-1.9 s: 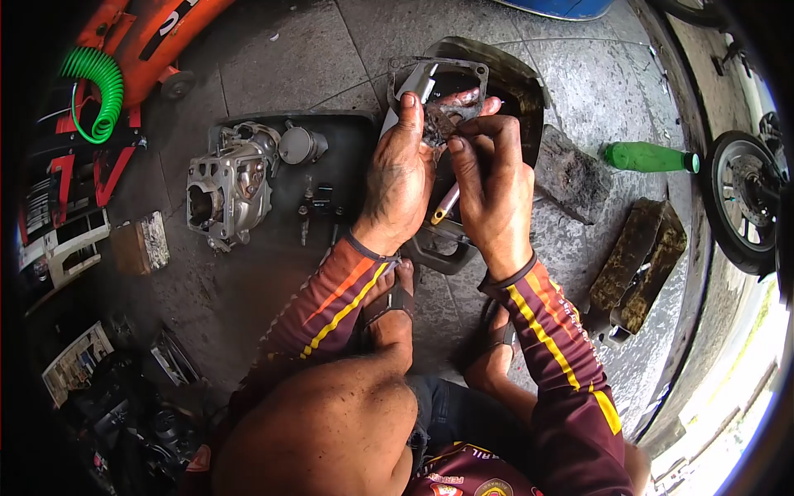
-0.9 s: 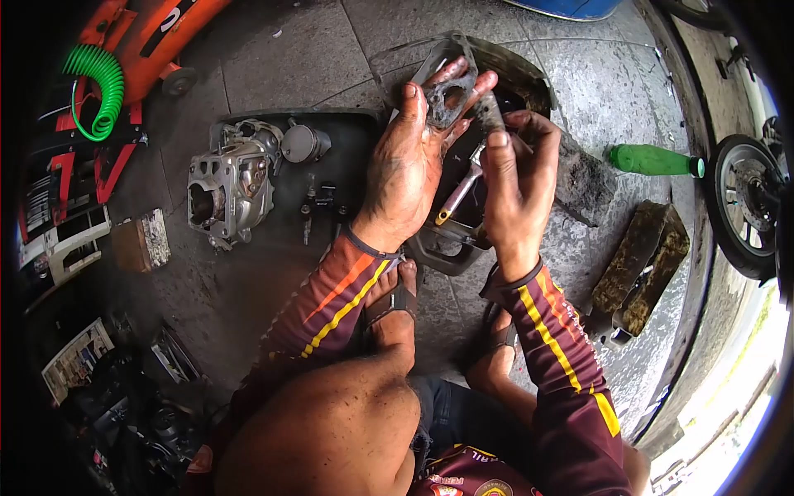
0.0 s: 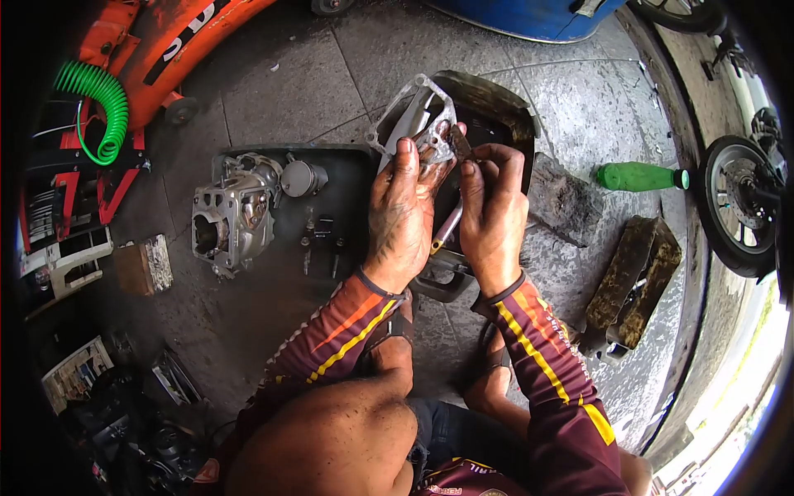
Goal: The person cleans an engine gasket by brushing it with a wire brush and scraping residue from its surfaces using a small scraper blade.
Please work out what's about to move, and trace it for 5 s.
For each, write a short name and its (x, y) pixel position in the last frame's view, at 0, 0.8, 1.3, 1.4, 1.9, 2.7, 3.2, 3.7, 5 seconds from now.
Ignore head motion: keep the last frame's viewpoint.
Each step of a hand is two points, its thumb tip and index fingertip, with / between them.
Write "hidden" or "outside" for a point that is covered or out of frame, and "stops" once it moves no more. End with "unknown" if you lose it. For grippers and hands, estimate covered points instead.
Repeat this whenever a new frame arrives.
small flat scraper blade: (460, 144) (442, 158) (454, 149) (446, 155) (444, 154) (443, 148) (451, 140) (455, 142) (458, 144)
left hand: (403, 137)/(450, 126) (391, 148)/(437, 140) (396, 142)/(440, 130) (393, 145)/(439, 134) (396, 146)/(444, 131) (413, 152)/(454, 139) (414, 152)/(456, 139) (409, 152)/(455, 139) (404, 147)/(454, 133)
right hand: (471, 165)/(485, 152) (457, 179)/(470, 167) (466, 168)/(480, 157) (459, 174)/(470, 163) (456, 174)/(469, 164) (459, 169)/(470, 161) (465, 161)/(475, 155) (470, 164)/(479, 154) (474, 165)/(483, 156)

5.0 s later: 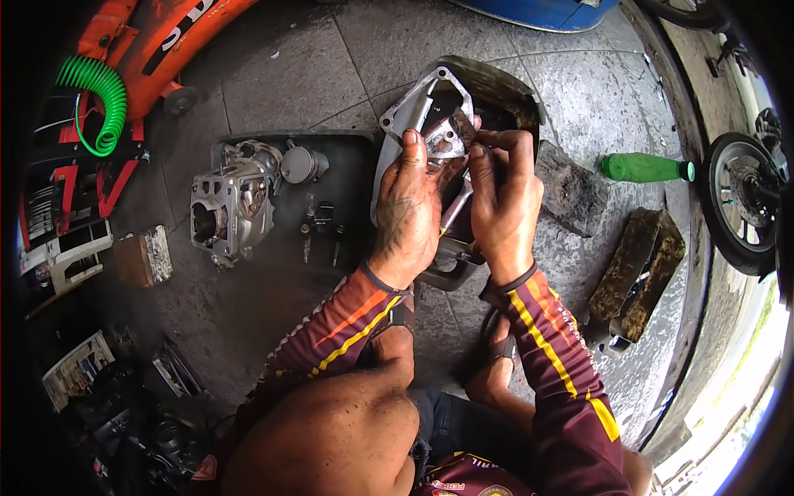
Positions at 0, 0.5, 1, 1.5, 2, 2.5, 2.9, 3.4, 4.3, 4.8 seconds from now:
silver metal engine gasket: (428, 114) (425, 113) (425, 111) (428, 112) (441, 118) (422, 107) (439, 108) (456, 122) (439, 107) (436, 111)
small flat scraper blade: (463, 126) (451, 135) (452, 139) (471, 129) (463, 129) (477, 122) (488, 116) (502, 110) (474, 129) (456, 140)
left hand: (407, 128)/(459, 116) (401, 128)/(456, 112) (399, 129)/(455, 114) (395, 128)/(444, 113) (410, 134)/(455, 113) (403, 122)/(430, 126) (425, 133)/(467, 120) (428, 136)/(460, 126) (417, 128)/(448, 120) (415, 130)/(445, 121)
right hand: (479, 148)/(488, 139) (470, 155)/(482, 146) (468, 156)/(478, 146) (479, 156)/(490, 147) (479, 153)/(488, 147) (457, 155)/(494, 124) (478, 157)/(504, 128) (508, 129)/(510, 122) (486, 158)/(501, 100) (466, 174)/(476, 110)

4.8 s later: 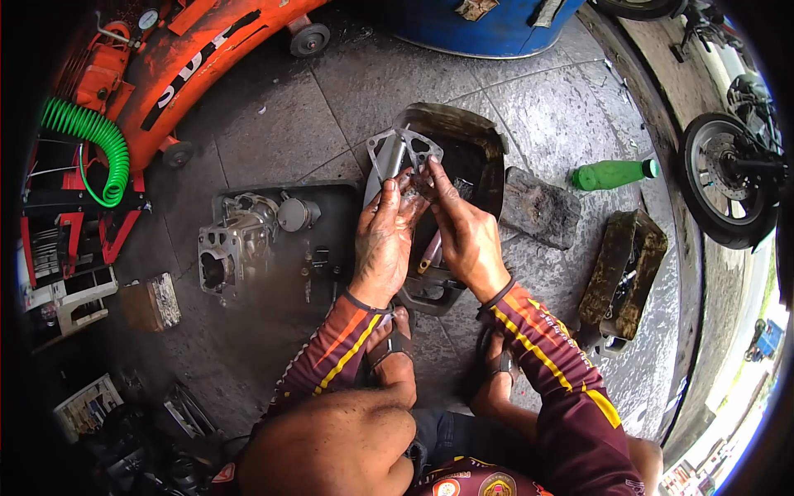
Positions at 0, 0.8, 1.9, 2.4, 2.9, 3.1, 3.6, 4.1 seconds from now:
silver metal engine gasket: (404, 161) (399, 164) (415, 165) (404, 160) (404, 159) (404, 159) (434, 178) (419, 197)
small flat scraper blade: (423, 185) (429, 183) (441, 169) (432, 184) (430, 177) (435, 173) (474, 163) (447, 172)
left hand: (388, 180)/(414, 168) (385, 184)/(413, 166) (405, 193)/(426, 165) (411, 185)/(431, 169) (408, 188)/(425, 170) (408, 187)/(425, 168) (432, 200)/(443, 185) (395, 180)/(423, 171)
right hand: (437, 212)/(436, 157) (437, 212)/(450, 151) (444, 187)/(446, 179) (442, 205)/(469, 147) (443, 198)/(467, 144) (446, 195)/(475, 143) (461, 180)/(464, 176) (456, 187)/(462, 160)

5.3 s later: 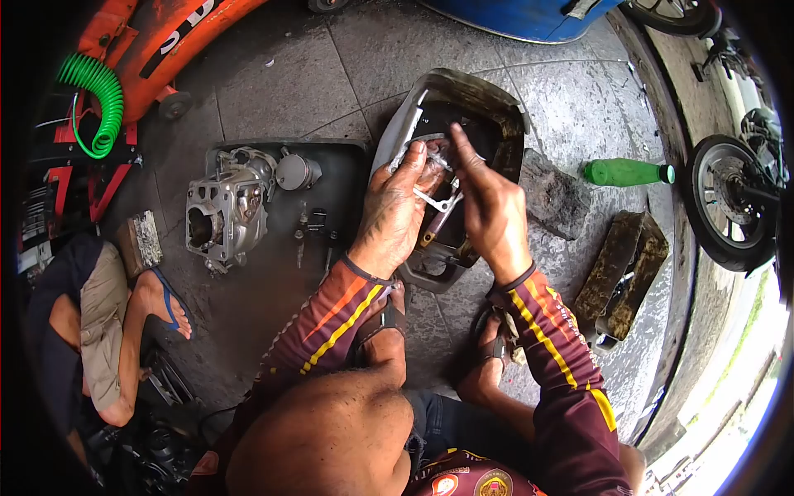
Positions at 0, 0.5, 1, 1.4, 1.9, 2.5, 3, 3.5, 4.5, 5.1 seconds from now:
silver metal engine gasket: (426, 171) (426, 171) (422, 172) (426, 173) (417, 153) (406, 152) (414, 152) (420, 156) (426, 149) (436, 144)
small flat scraper blade: (449, 154) (449, 151) (441, 153) (466, 139) (463, 128) (416, 131) (430, 126) (443, 121) (434, 124) (423, 131)
left hand: (418, 141)/(442, 140) (414, 142)/(436, 137) (420, 141)/(443, 135) (411, 142)/(436, 140) (410, 137)/(431, 126) (395, 140)/(426, 124) (399, 140)/(435, 121) (366, 137)/(428, 116) (400, 136)/(440, 125) (394, 137)/(433, 104)
right hand: (464, 172)/(464, 122) (460, 175)/(460, 121) (465, 173)/(456, 127) (476, 168)/(474, 110) (476, 145)/(483, 145) (433, 154)/(440, 151) (446, 151)/(454, 148) (458, 146)/(464, 141) (449, 146)/(458, 144) (440, 152)/(449, 147)

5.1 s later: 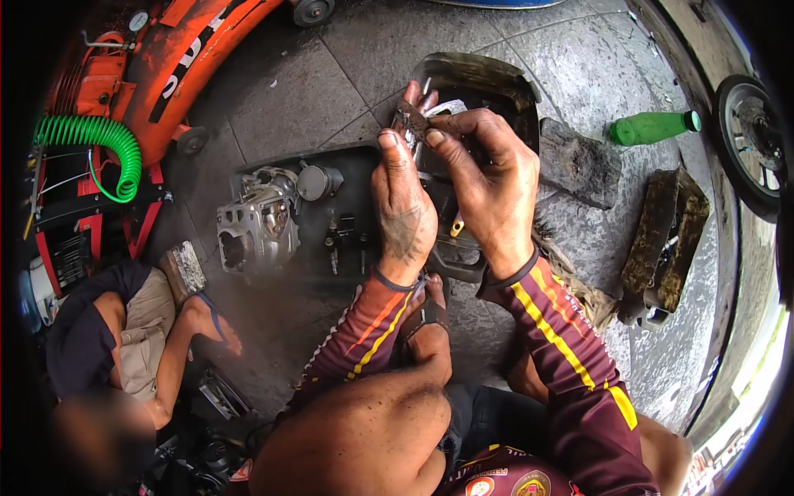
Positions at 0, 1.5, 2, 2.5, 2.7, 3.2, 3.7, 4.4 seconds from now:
silver metal engine gasket: (428, 130) (422, 139) (431, 149) (428, 146) (421, 142) (453, 117) (413, 130) (413, 130)
small flat scraper blade: (413, 120) (455, 99) (461, 96) (457, 94) (504, 90) (477, 107) (465, 112) (432, 135)
left hand: (378, 132)/(421, 90) (362, 137)/(423, 106) (356, 134)/(418, 103) (362, 130)/(416, 111) (360, 124)/(412, 112) (405, 127)/(463, 140) (385, 117)/(427, 91) (381, 112)/(432, 87)
right hand: (435, 138)/(444, 131) (459, 125)/(471, 121) (473, 116)/(484, 112) (468, 116)/(482, 113) (509, 115)/(515, 115) (489, 118)/(496, 114) (484, 128)/(489, 113) (453, 148)/(455, 134)

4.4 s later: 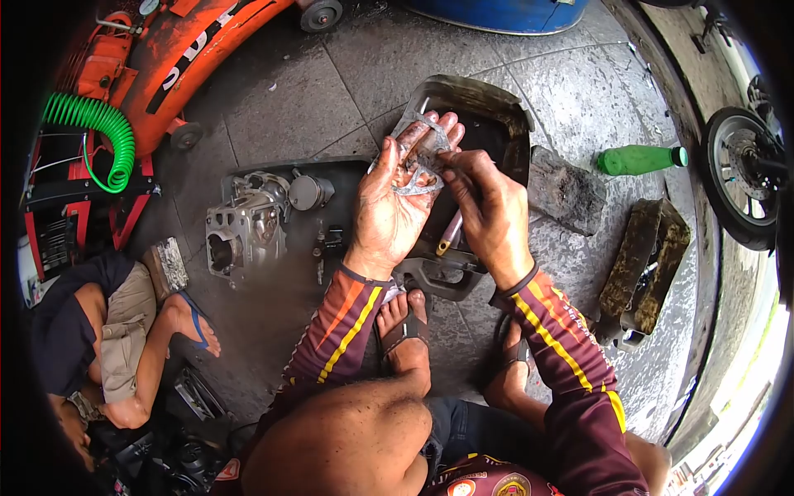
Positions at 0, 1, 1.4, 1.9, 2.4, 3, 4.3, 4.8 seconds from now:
silver metal engine gasket: (413, 154) (425, 135) (411, 134) (413, 134) (415, 139) (410, 140) (410, 122) (412, 133)
small flat scraper blade: (431, 160) (479, 134) (454, 136) (458, 138) (455, 142) (422, 167) (458, 138) (455, 137)
left hand: (385, 134)/(435, 112) (408, 143)/(447, 115) (396, 139)/(430, 118) (393, 139)/(432, 114) (384, 144)/(421, 110) (383, 147)/(410, 114) (410, 142)/(435, 131) (405, 151)/(429, 136)
right hand: (450, 174)/(452, 161) (456, 155)/(454, 153) (461, 154)/(469, 155) (463, 158)/(472, 167) (460, 160)/(467, 168) (434, 183)/(444, 191) (469, 159)/(473, 108) (460, 165)/(472, 111)

